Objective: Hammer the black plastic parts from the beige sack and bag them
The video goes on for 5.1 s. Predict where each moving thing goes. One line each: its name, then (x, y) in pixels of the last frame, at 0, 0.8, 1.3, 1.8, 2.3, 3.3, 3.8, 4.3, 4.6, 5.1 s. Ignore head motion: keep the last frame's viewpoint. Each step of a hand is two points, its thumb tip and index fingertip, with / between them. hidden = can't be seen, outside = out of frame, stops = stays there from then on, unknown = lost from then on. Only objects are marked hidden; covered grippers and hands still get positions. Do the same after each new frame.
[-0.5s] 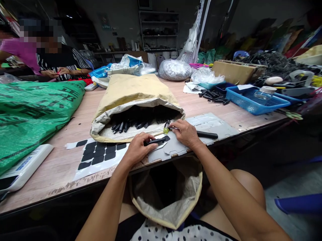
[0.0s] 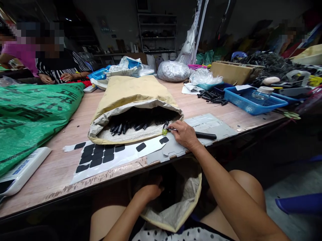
small mallet with yellow-green tip and black handle: (166, 129) (166, 128) (166, 127) (153, 130) (156, 135) (165, 129) stops
black plastic part: hidden (138, 129) (153, 142) (152, 142) (152, 143) (160, 155) hidden hidden hidden hidden
right hand: (173, 130)/(169, 128) (173, 130)/(169, 128) (174, 129)/(169, 127) (161, 136)/(154, 133) (166, 137)/(160, 134) (173, 131)/(168, 129) stops

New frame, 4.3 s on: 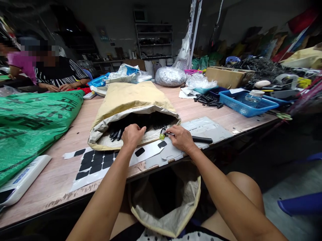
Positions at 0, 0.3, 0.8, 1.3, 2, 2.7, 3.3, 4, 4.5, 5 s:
small mallet with yellow-green tip and black handle: (163, 133) (163, 133) (163, 133) (153, 134) (157, 137) (164, 134) stops
black plastic part: hidden hidden (149, 148) (148, 148) (149, 148) (148, 148) (169, 186) hidden hidden hidden
black plastic part: hidden hidden hidden hidden hidden hidden hidden hidden (118, 134) (146, 142)
left hand: (146, 128)/(142, 132) (146, 133)/(142, 136) (151, 150)/(149, 147) (150, 150)/(150, 147) (150, 151)/(150, 148) (149, 151)/(148, 147) (166, 192)/(168, 188) (160, 163)/(160, 167) (124, 136)/(120, 135) (144, 146)/(143, 144)
right hand: (170, 135)/(166, 133) (170, 135)/(166, 133) (170, 135)/(166, 133) (161, 137)/(155, 134) (165, 139)/(159, 137) (171, 136)/(167, 134) stops

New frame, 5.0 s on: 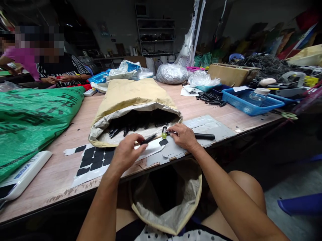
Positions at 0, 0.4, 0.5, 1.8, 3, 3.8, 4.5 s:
black plastic part: (147, 140) (152, 145) (152, 145) (152, 146) hidden hidden hidden
left hand: (145, 144)/(143, 141) (151, 149)/(151, 145) (151, 149)/(151, 145) (150, 151)/(151, 145) (168, 187)/(169, 187) (128, 130)/(124, 132) (150, 147)/(151, 144)

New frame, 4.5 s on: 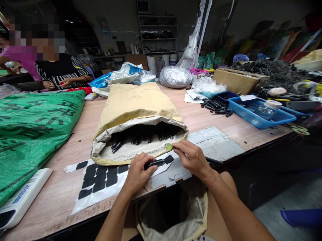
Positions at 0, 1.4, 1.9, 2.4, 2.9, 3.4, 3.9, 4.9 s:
small mallet with yellow-green tip and black handle: (169, 147) (169, 148) (170, 148) (170, 148) (169, 148) (169, 149) (157, 156) (171, 148)
black plastic part: (155, 163) (155, 163) (180, 214) hidden hidden hidden hidden hidden
black plastic part: hidden hidden hidden hidden (121, 147) (154, 163) stops
left hand: (156, 165)/(156, 161) (157, 165)/(155, 162) (180, 221)/(180, 212) (169, 194)/(169, 194) (122, 148)/(119, 148) (156, 166)/(155, 162) stops
right hand: (176, 150)/(171, 146) (177, 150)/(173, 148) (177, 150)/(173, 148) (177, 150)/(173, 148) (177, 150)/(173, 148) (177, 150)/(172, 147) (165, 159)/(158, 156) (179, 149)/(174, 147)

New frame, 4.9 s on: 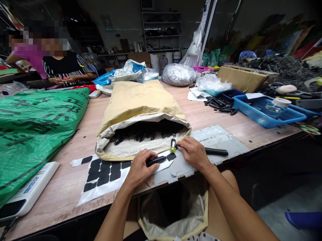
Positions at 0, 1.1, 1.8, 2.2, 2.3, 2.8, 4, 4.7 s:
black plastic part: hidden hidden hidden (144, 142) (153, 154) (157, 160) (157, 160) (160, 168)
left hand: (158, 163)/(157, 158) (174, 210)/(174, 198) (143, 132)/(140, 129) (147, 144)/(146, 141) (154, 155)/(154, 151) (159, 164)/(158, 159) (158, 164)/(158, 158) (163, 172)/(164, 170)

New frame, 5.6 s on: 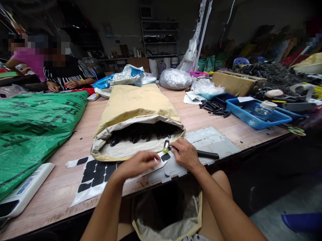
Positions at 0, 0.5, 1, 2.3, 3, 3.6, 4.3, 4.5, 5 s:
black plastic part: hidden hidden (151, 157) (151, 159) (171, 204) hidden hidden hidden hidden
black plastic part: hidden hidden hidden hidden hidden hidden hidden (148, 151) (153, 158)
left hand: (159, 164)/(160, 166) (135, 132)/(133, 131) (154, 160)/(153, 156) (151, 162)/(152, 158) (169, 205)/(172, 201) (177, 221)/(180, 210) unknown

